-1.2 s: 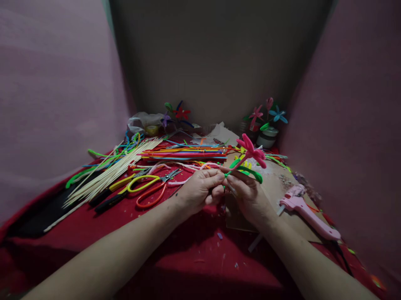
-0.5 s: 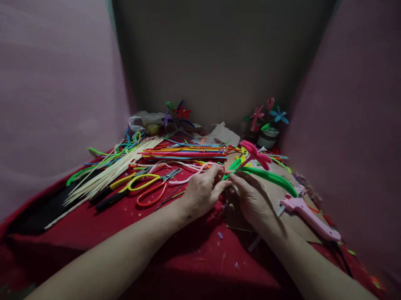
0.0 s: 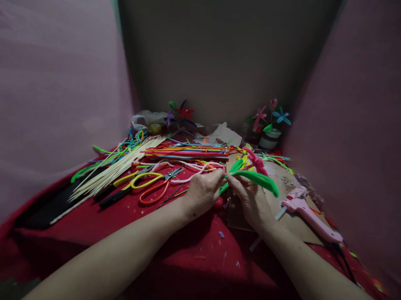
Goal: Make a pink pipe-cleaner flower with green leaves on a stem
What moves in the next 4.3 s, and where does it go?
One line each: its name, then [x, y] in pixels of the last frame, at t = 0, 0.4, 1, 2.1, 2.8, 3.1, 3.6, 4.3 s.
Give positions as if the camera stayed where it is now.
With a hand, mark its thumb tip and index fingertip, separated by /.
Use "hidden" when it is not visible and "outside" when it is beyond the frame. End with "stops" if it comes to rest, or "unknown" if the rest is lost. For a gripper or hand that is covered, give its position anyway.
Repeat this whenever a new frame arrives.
pink pipe-cleaner flower with green leaf and stem: [244, 168] [241, 161] [241, 161] [241, 161] [245, 162] [246, 162] [248, 166] [249, 160]
left hand: [225, 180]/[224, 186] [230, 176]/[225, 184] [229, 176]/[228, 184] [226, 179]/[228, 185] [233, 179]/[234, 183] [233, 177]/[232, 187] [229, 180]/[230, 184] [231, 178]/[235, 181]
right hand: [229, 177]/[226, 182] [230, 177]/[225, 175] stops

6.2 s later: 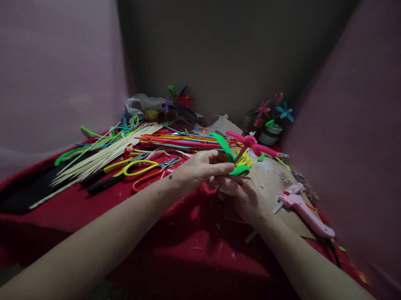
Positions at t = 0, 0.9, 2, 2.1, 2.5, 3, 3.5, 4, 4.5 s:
pink pipe-cleaner flower with green leaf and stem: [239, 154] [226, 151] [225, 148] [225, 146] [222, 147] [223, 151] [208, 162] [208, 169] [208, 169]
scissors with red and yellow handles: [149, 171] [149, 171] [149, 171] [149, 171] [149, 171] [149, 171] [149, 171] [155, 173] [134, 185]
left hand: [236, 167]/[236, 165] [232, 166]/[227, 175] [229, 166]/[226, 173] [230, 163]/[226, 170] [229, 159]/[225, 167] [225, 161]/[225, 166] [208, 161]/[204, 175] [148, 175]/[153, 172] [156, 192]/[154, 182]
right hand: [220, 179]/[213, 183] [221, 180]/[211, 181] [223, 176]/[216, 181] [225, 173]/[218, 183] [227, 178]/[224, 191] [224, 181]/[218, 185] [221, 178]/[216, 182] [221, 182]/[215, 187] [220, 184]/[216, 187]

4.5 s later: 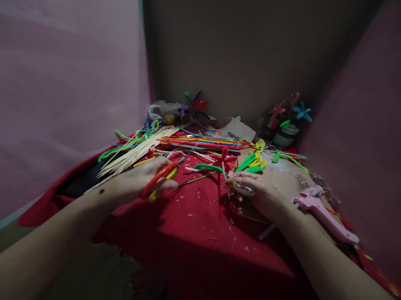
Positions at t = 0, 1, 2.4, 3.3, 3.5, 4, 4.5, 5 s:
pink pipe-cleaner flower with green leaf and stem: [223, 166] [223, 166] [223, 166] [223, 166] [223, 166] [223, 168] [228, 159] [228, 157]
scissors with red and yellow handles: [161, 178] [200, 216] [173, 173] stops
yellowish tape roll with white core: [242, 188] [242, 188] [244, 188] [245, 183] [246, 185] [249, 189] [251, 192] hidden
left hand: [178, 185]/[175, 177] [211, 229]/[214, 230] [179, 171]/[182, 167] [232, 172]/[231, 177] [239, 185]/[234, 188] [227, 178]/[217, 188] [237, 172]/[225, 177] [239, 170]/[224, 177]
right hand: [234, 181]/[230, 183] [235, 182]/[231, 183] [238, 178]/[232, 181] [240, 175]/[237, 173] [242, 178]/[237, 178] [239, 178]/[238, 177] [241, 182]/[240, 189] [229, 186]/[233, 194]

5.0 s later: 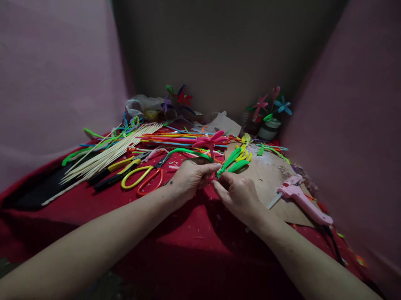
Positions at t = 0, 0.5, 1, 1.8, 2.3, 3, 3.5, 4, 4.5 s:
pink pipe-cleaner flower with green leaf and stem: [212, 152] [210, 148] [218, 150] [211, 142] [217, 148] [220, 149] [215, 153] [221, 148] [246, 138]
left hand: [223, 165]/[209, 173] [223, 165]/[208, 174] [224, 169]/[214, 180] [220, 160]/[207, 169] [224, 165]/[225, 169] [210, 160]/[212, 151] [209, 163]/[211, 158] [199, 157]/[201, 159] [200, 151]/[201, 155]
right hand: [215, 182]/[219, 190] [217, 176]/[210, 189] [222, 185]/[209, 192] [225, 174]/[224, 173] [219, 174]/[218, 180] [219, 172]/[220, 182] [217, 177]/[221, 186] [222, 170]/[225, 178] [237, 160]/[235, 166]

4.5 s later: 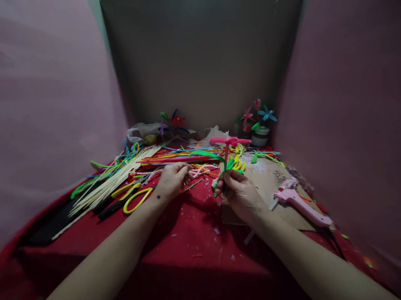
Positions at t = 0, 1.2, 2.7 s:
pink pipe-cleaner flower with green leaf and stem: [226, 154] [230, 154] [259, 150]
left hand: [193, 168]/[195, 171] [221, 169]/[219, 176] [223, 186]/[218, 196]
right hand: [224, 174]/[224, 178] [211, 186]/[210, 191] [224, 156]/[221, 157]

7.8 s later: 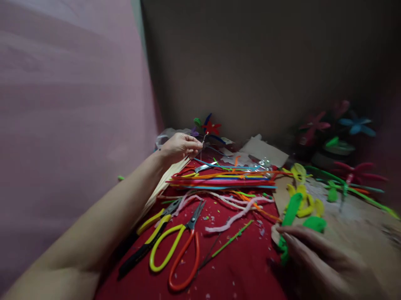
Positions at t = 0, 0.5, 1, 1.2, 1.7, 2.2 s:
short thin wire: [202, 146] [301, 220] [306, 228] [304, 230] [307, 237] [304, 229]
left hand: [203, 149]/[201, 150] [310, 237]/[299, 242] [303, 226]/[294, 225] [311, 234]/[301, 232] [315, 239]/[307, 235] [311, 240]/[294, 224]
right hand: [288, 242]/[281, 231] [318, 217]/[299, 216] [323, 216]/[311, 225] [306, 227]/[301, 241] [306, 237]/[298, 247] [309, 230]/[309, 242]

